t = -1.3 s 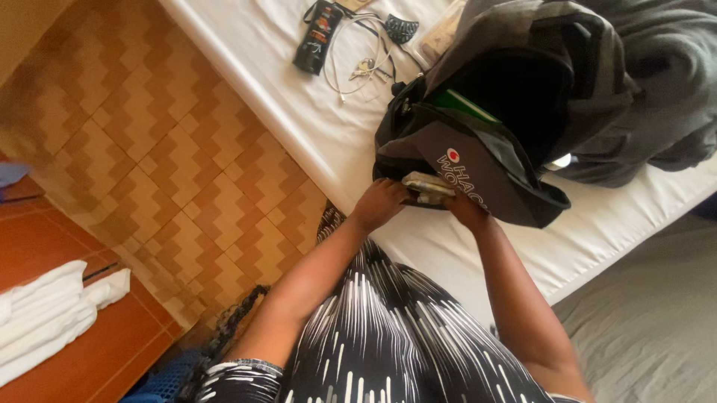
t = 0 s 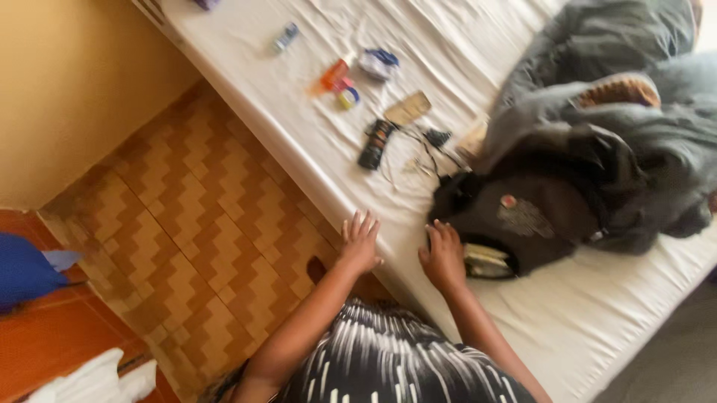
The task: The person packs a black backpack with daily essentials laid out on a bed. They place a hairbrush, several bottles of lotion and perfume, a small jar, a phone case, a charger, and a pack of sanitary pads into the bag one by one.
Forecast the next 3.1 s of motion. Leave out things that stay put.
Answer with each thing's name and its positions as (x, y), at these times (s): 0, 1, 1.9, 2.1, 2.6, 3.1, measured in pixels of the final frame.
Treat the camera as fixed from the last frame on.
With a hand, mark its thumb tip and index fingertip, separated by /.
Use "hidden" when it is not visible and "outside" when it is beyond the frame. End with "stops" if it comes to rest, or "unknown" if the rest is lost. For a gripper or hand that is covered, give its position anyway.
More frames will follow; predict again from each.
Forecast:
small blue-capped bottle: (285, 38) (285, 38) (308, 56) (324, 58) (337, 33) (367, 89)
left hand: (381, 263)/(377, 219) (264, 161)/(263, 143) (306, 81)/(300, 69) (328, 77)/(329, 78) (335, 85)/(341, 101) (360, 140)/(374, 111)
right hand: (420, 248)/(429, 225) (347, 179)/(356, 171) (353, 140)/(364, 137) (340, 108)/(359, 93) (359, 66)/(360, 68) (376, 101)/(382, 103)

